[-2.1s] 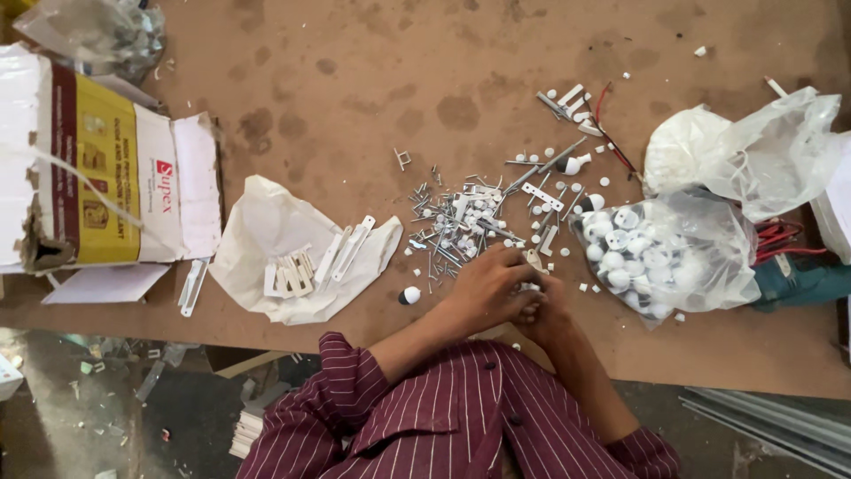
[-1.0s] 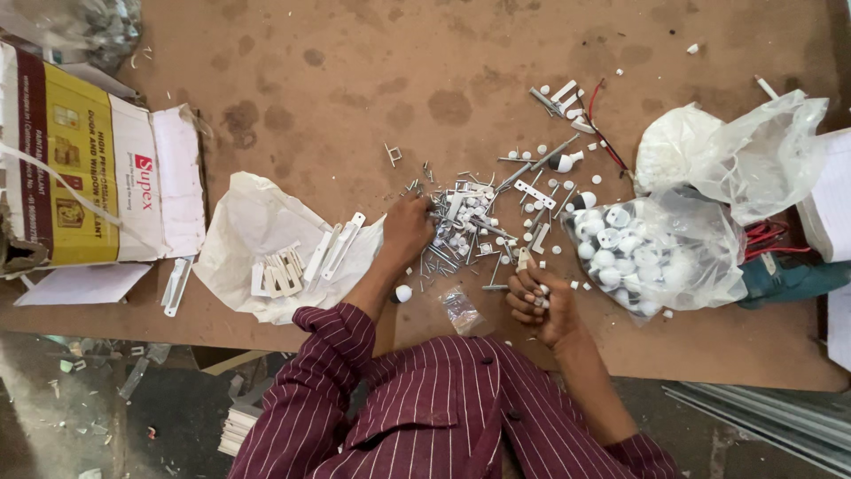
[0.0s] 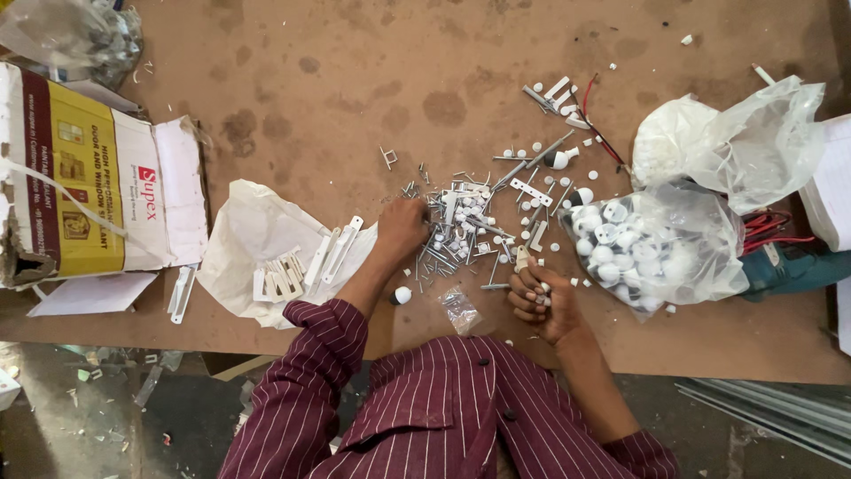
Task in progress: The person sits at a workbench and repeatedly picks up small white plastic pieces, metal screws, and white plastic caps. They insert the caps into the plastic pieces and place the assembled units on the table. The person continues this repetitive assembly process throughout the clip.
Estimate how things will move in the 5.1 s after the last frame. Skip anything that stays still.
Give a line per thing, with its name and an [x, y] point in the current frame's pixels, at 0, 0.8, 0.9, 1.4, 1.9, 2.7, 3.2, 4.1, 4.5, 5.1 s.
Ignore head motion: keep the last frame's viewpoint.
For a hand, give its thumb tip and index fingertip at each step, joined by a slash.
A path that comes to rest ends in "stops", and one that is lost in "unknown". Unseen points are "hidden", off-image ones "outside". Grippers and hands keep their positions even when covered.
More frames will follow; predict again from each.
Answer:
first handful of small white caps: [543, 295] [544, 291] [539, 288] [501, 279] [538, 288] [541, 287] [543, 286] [515, 282] [524, 284] [529, 282]
left hand: [422, 221]/[426, 218] [416, 222]/[415, 210] [425, 230]/[421, 216] [505, 293]/[507, 267] [420, 227]/[423, 216] [433, 231]/[428, 222] [434, 232]/[431, 222] [485, 263]/[483, 248] [412, 259]/[389, 244] [416, 255]/[404, 245]
right hand: [532, 259]/[543, 290] [533, 260]/[545, 289] [528, 258]/[540, 285] [499, 251]/[483, 262] [528, 253]/[534, 281] [534, 252]/[539, 280] [535, 252]/[541, 280] [506, 249]/[498, 267] [514, 253]/[514, 272] [523, 247]/[521, 266]

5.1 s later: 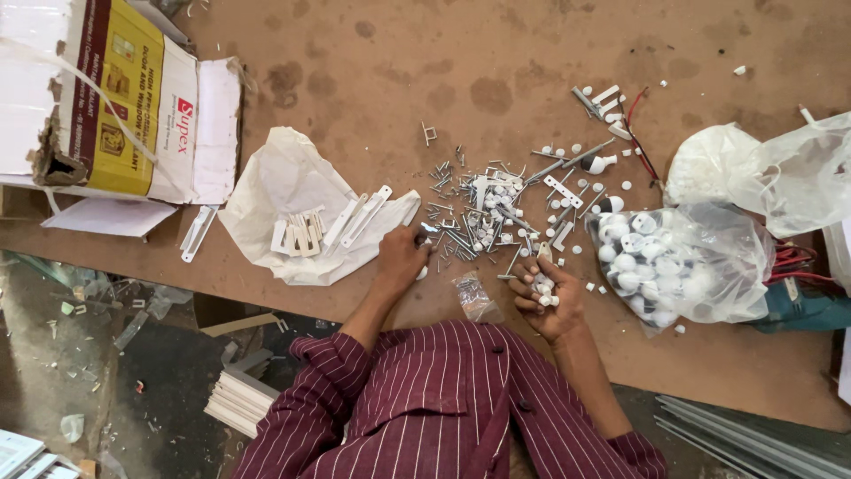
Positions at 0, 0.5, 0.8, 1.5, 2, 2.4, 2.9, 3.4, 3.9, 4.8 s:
first handful of small white caps: [544, 290] [544, 286] [534, 281] [543, 289] [616, 282] [803, 247] outside hidden hidden hidden
black and white door stopper: [594, 164] [594, 164] [594, 164] [594, 164] [594, 164] [594, 164] [594, 164] [594, 164] [594, 164] [599, 181]
left hand: [433, 247]/[422, 236] [446, 247]/[444, 237] [506, 284]/[504, 264] [541, 303]/[551, 274] [487, 244]/[490, 230] [482, 230]/[484, 218] [526, 248]/[530, 240] [491, 252]/[492, 244] [493, 249]/[496, 242] [469, 247]/[473, 237]
right hand: [542, 255]/[539, 273] [540, 252]/[537, 268] [532, 250]/[528, 264] [525, 255]/[505, 260] [620, 247]/[614, 256] [820, 216]/[822, 218] outside outside outside [594, 201]/[604, 170]

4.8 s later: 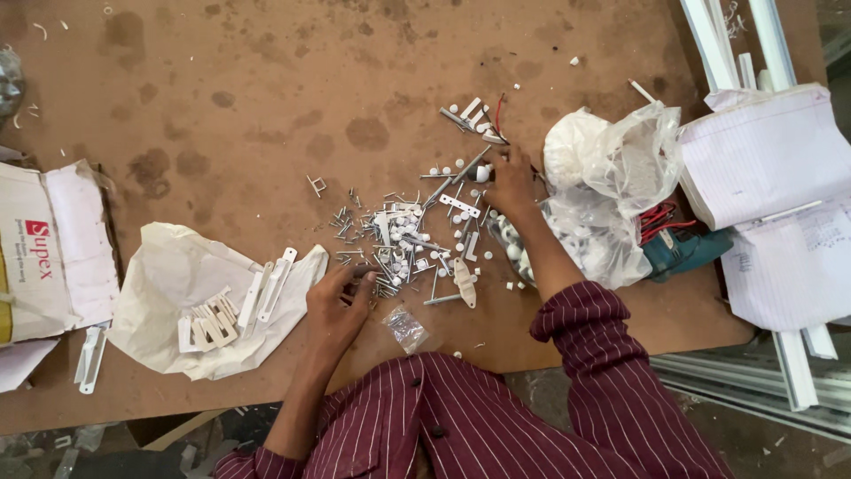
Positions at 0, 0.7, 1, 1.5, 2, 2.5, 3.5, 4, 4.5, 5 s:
black and white door stopper: [481, 173] [448, 210] stops
flat white strip with holes: [460, 205] [440, 228] [431, 225] stops
white tapered plastic nozzle: hidden hidden hidden hidden hidden hidden [375, 217] [354, 220] stops
left hand: [372, 276]/[373, 264] [384, 276]/[381, 268] [382, 276]/[381, 270] [374, 278]/[371, 272] [371, 281]/[370, 273] [378, 282]/[376, 273] [387, 263]/[383, 245] [371, 267]/[366, 249] [401, 288]/[398, 267] [402, 283]/[392, 275]
right hand: [484, 190]/[485, 160] [455, 235]/[455, 228] [485, 231]/[480, 221] [484, 262]/[496, 240] [492, 259]/[501, 248] [493, 254]/[501, 247] [514, 258]/[509, 267] [432, 264]/[446, 249] [437, 260]/[439, 249] [443, 263]/[451, 259]

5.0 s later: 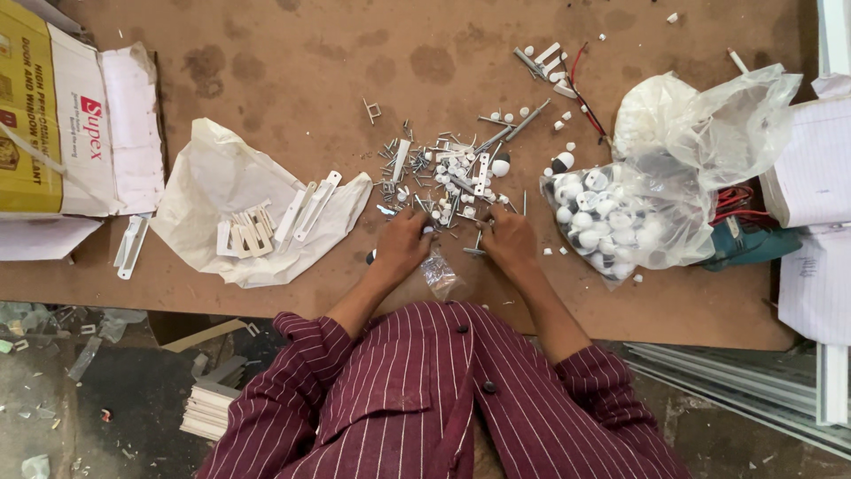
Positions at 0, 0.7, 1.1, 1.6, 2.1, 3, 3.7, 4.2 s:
second handful of small white caps: hidden hidden hidden [520, 247] [481, 254] hidden hidden hidden
left hand: [436, 235]/[428, 225] [444, 216]/[438, 204] [444, 213]/[436, 206] [448, 215]/[443, 203] [479, 239]/[471, 226] [408, 198]/[395, 181] [410, 191]/[406, 184] [405, 198]/[413, 182]
right hand: [480, 223]/[489, 220] [463, 214]/[469, 210] [476, 217]/[477, 221] [524, 210]/[517, 235] [481, 232]/[467, 239] [470, 219]/[478, 215] [447, 221]/[463, 213] [475, 219]/[475, 221]

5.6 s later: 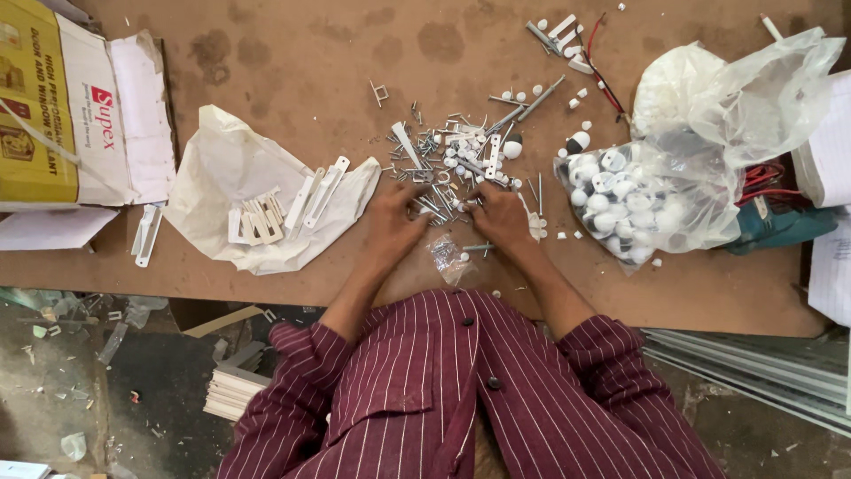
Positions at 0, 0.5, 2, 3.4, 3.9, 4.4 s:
second handful of small white caps: hidden [519, 226] [490, 247] [512, 260] [513, 261] [502, 249]
left hand: [430, 216]/[430, 185] [460, 222]/[466, 210] [482, 260]/[482, 241] [458, 164]/[447, 148] [457, 163]/[456, 155] [496, 232]/[499, 220]
right hand: [465, 206]/[473, 199] [521, 205]/[516, 220] [496, 212]/[486, 224] [502, 230]/[510, 252] [503, 232]/[511, 253] [502, 223]/[492, 232]

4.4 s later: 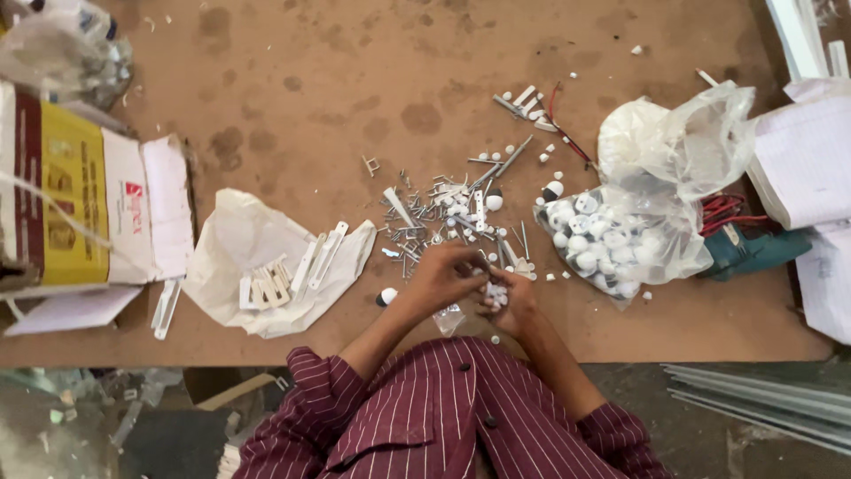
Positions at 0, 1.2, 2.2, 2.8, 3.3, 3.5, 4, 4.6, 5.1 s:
second handful of small white caps: [496, 294] [543, 311] [537, 309] [537, 310] [535, 312] [535, 310] [510, 301] [578, 252] hidden
left hand: [482, 278]/[484, 266] [443, 228]/[434, 216] [466, 217]/[459, 210] [469, 220]/[473, 215] [476, 233]/[479, 228] [478, 241]/[482, 231] [506, 305]/[517, 290] [497, 265]/[496, 253] [416, 266]/[413, 259]
right hand: [495, 268]/[485, 278] [537, 279]/[549, 303] [528, 277]/[540, 302] [529, 281]/[539, 305] [528, 281]/[539, 307] [529, 280]/[541, 306] [508, 272]/[491, 274] [578, 222]/[579, 235] [710, 113]/[723, 115]

